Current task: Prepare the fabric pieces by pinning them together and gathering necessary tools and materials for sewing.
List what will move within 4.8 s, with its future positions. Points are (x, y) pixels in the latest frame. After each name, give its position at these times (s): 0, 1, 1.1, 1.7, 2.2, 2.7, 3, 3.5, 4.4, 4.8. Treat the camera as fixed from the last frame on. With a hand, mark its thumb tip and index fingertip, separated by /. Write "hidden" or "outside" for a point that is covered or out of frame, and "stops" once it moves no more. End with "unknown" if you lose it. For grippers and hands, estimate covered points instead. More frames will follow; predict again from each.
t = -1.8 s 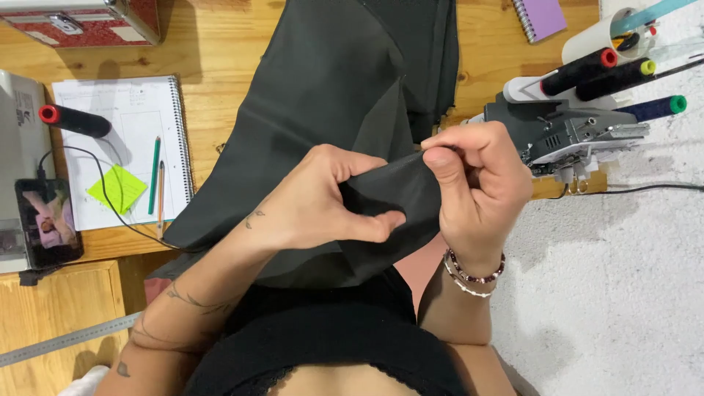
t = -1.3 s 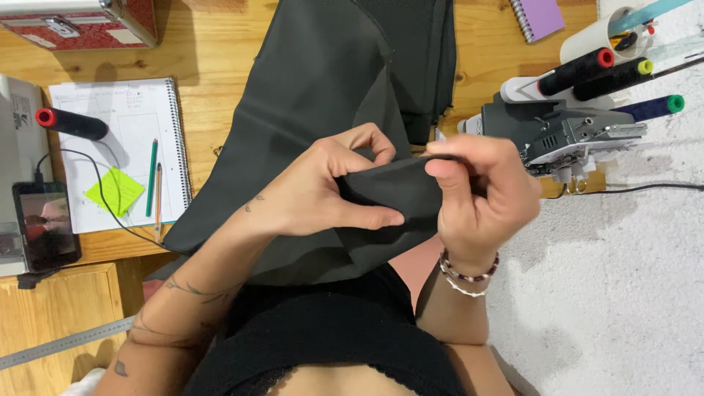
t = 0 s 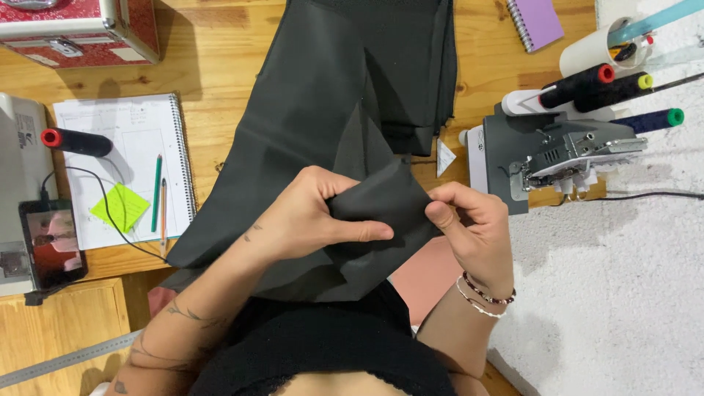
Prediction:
large black fabric piece: (308, 160) (352, 180) (359, 184) (382, 190) (379, 192) (377, 195) (378, 196) (377, 196) stops
left hand: (387, 236)/(385, 222) (430, 240)/(426, 240) (437, 241)/(430, 243) (458, 241)/(450, 230) (462, 240)/(457, 226) (461, 250)/(457, 235) (463, 250)/(462, 239) (463, 247)/(460, 237) (451, 247)/(446, 246) (448, 246)/(441, 246)
right hand: (430, 197)/(425, 215) (456, 173)/(445, 181) (459, 177)/(449, 183) (489, 189)/(483, 191) (486, 187)/(481, 192) (484, 188)/(477, 190) (487, 185)/(481, 187) (481, 186)/(476, 191) (485, 193)/(478, 196) (519, 198)/(468, 179)

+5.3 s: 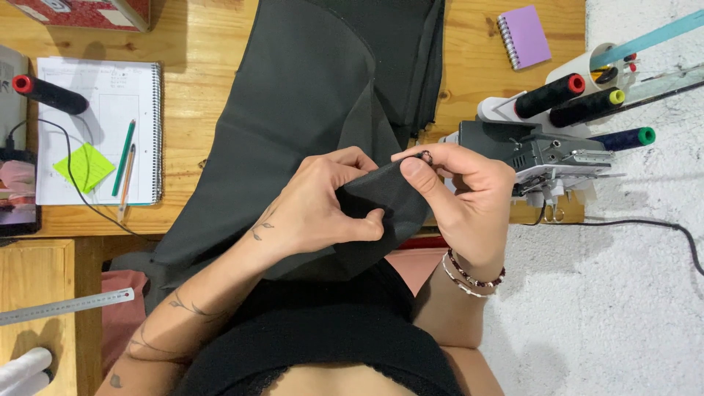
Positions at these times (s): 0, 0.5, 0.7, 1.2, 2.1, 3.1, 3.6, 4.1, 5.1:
large black fabric piece: (299, 145) (299, 144) (297, 137) (309, 134) (334, 142) (336, 128) (340, 113) (344, 101) (238, 162)
small clear plastic pin container: hidden hidden hidden hidden hidden hidden hidden (617, 263) (296, 49)
left hand: (378, 219)/(369, 216) (371, 219)/(358, 219) (362, 210)/(345, 213) (369, 207)/(368, 201) (353, 205)/(336, 206) (338, 189)/(324, 192) unknown
right hand: (406, 159)/(399, 159) (397, 160)/(390, 162) (368, 194)/(377, 173) (378, 208)/(390, 173) (432, 188)/(445, 172) (633, 196)/(635, 193) (580, 149)/(596, 129) (636, 235)/(663, 244) (290, 51)/(292, 29)

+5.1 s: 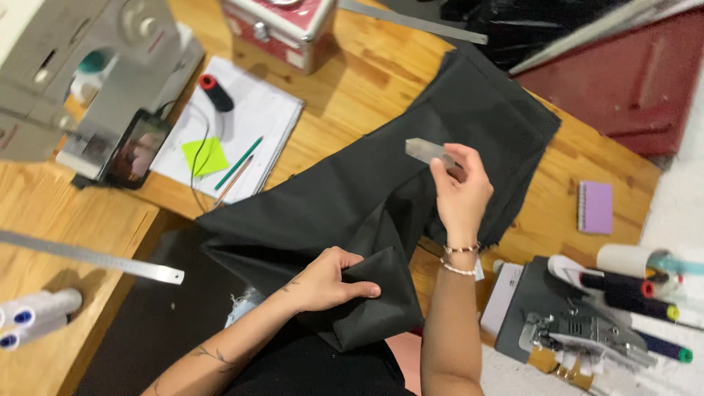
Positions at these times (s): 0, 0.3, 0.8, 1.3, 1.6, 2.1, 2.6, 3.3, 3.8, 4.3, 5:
large black fabric piece: (352, 225) (330, 215) (307, 210) (285, 198) (288, 194) (289, 193) (291, 193) (291, 190) (291, 191) (331, 185) (344, 208)
small clear plastic pin container: (429, 153) (342, 132) (302, 102) (300, 101) (303, 98) (298, 102) (305, 76) (307, 84) stops
single sewing pin: hidden hidden hidden hidden hidden hidden hidden hidden hidden (371, 248) (378, 292)
left hand: (380, 294)/(364, 294) (372, 289)/(358, 290) (354, 268)/(344, 272) (336, 256)/(327, 258) (338, 252)/(329, 254) (339, 250)/(331, 252) (342, 250)/(333, 252) (338, 250)/(331, 252) (338, 249)/(327, 252) (366, 257)/(358, 255) (374, 290)/(370, 288)
right hand: (434, 162)/(444, 148) (343, 130)/(354, 110) (294, 120)/(277, 107) (286, 120)/(279, 117) (291, 118)/(276, 113) (294, 116)/(277, 103) (302, 81)/(309, 56) (276, 108)/(276, 99) (278, 105)/(276, 102) (380, 246)/(385, 246) (384, 294)/(391, 298)

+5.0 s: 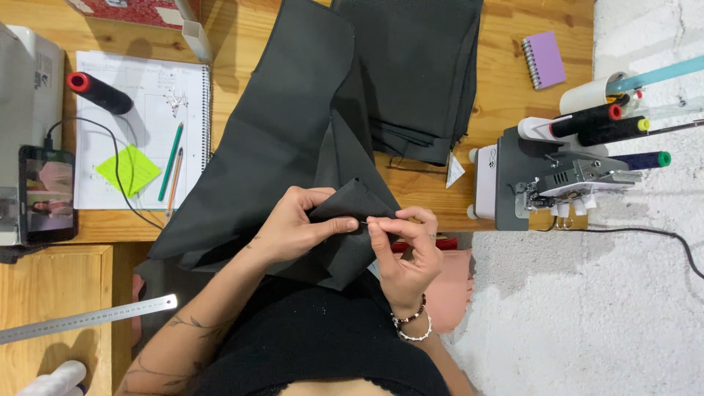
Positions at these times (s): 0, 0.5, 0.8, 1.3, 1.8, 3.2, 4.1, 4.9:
large black fabric piece: (292, 154) (288, 154) (290, 153) (289, 154) (292, 154) (298, 166) (313, 159) (348, 167)
white paper triangle: (454, 169) (454, 169) (454, 169) (454, 169) (454, 169) (454, 169) (454, 169) (481, 170)
single sewing pin: (364, 223) (360, 222) (361, 221) (360, 220) (362, 217) (369, 242) (388, 253) (420, 230)
left hand: (359, 223)/(355, 223) (357, 220)/(351, 220) (356, 216)/(356, 211) (351, 209)/(349, 208) (355, 209)/(352, 209) (357, 241)/(363, 239) (386, 224)/(388, 233) (416, 199)/(423, 210)
right hand: (371, 223)/(379, 224) (362, 222)/(369, 226) (366, 217)/(372, 221) (362, 225)/(369, 227) (367, 219)/(370, 219) (362, 249)/(374, 248) (410, 241)/(421, 230) (480, 183)/(476, 185)

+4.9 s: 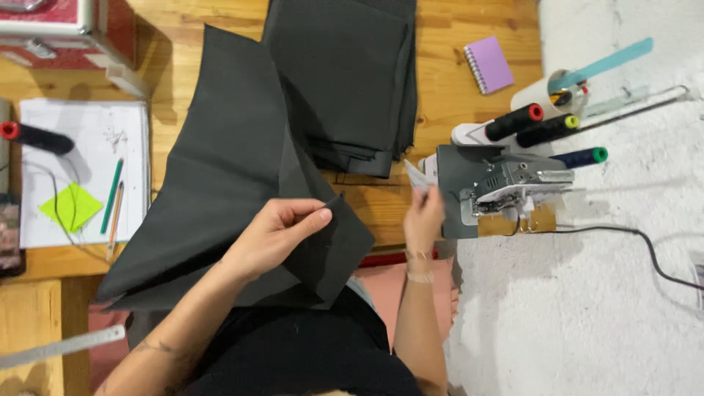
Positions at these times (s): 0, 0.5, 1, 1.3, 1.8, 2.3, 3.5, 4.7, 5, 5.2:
white paper triangle: (417, 176) (347, 209) (340, 215) (339, 217) (334, 217) (334, 214) (325, 129) (282, 103) stops
single sewing pin: (328, 243) (349, 238) (341, 240) (346, 242) (341, 242) (339, 239) hidden hidden hidden hidden
red floral sewing case: (60, 31) (60, 31) (60, 31) (60, 31) (60, 31) (60, 31) (60, 31) (69, 14) (60, 14) (53, 10)
left hand: (320, 213)/(331, 223) (340, 210)/(351, 206) (333, 216)/(345, 205) (315, 221)/(324, 213) (312, 220)/(311, 221) (307, 217)/(308, 218) (121, 99)/(122, 97) (83, 66)/(100, 83) (82, 67)/(82, 84) (70, 57)/(76, 77)
right hand: (418, 188)/(417, 191) (347, 217)/(357, 199) (355, 217)/(359, 206) (357, 219)/(363, 209) (354, 220)/(361, 211) (352, 219)/(359, 209) (339, 133)/(341, 129) (123, 47)/outside stops

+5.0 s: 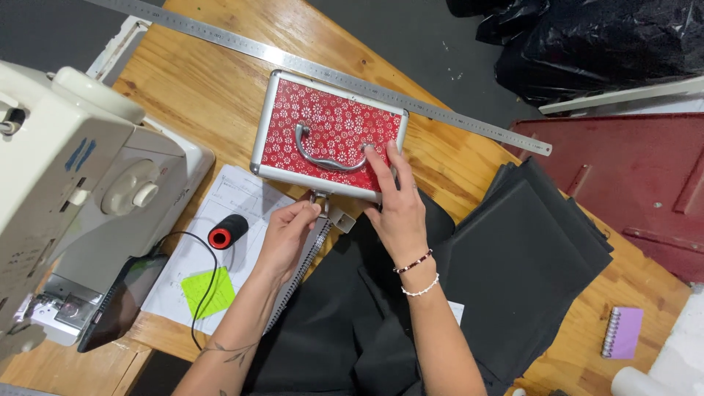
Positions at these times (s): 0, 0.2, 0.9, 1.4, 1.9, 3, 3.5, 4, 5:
bundle of green and white measuring tapes: hidden hidden (336, 132) (330, 148) (321, 128) (174, 119) (169, 145) (185, 159) (192, 175)
clear bag of thread spools: hidden hidden (367, 156) (367, 156) (377, 141) (352, 155) (392, 171) (429, 185) (397, 213)
torn white notebook page: hidden hidden hidden hidden hidden (320, 140) (323, 153) (440, 161) (414, 169)
left hand: (320, 205)/(313, 227) (322, 202)/(316, 227) (336, 178)/(349, 171) (329, 162)/(379, 127) (324, 117)/(339, 96) (160, 114)/(122, 67) (155, 148)/(119, 111) (168, 160)/(134, 118) (158, 173)/(138, 174)
right hand: (361, 201)/(367, 149) (363, 201)/(369, 147) (436, 76)/(449, 47) (361, 192)/(361, 179) (377, 223)/(354, 186) (386, 156)/(387, 144) (360, 173)/(322, 145) (412, 195)/(429, 169) (278, 150)/(300, 137)

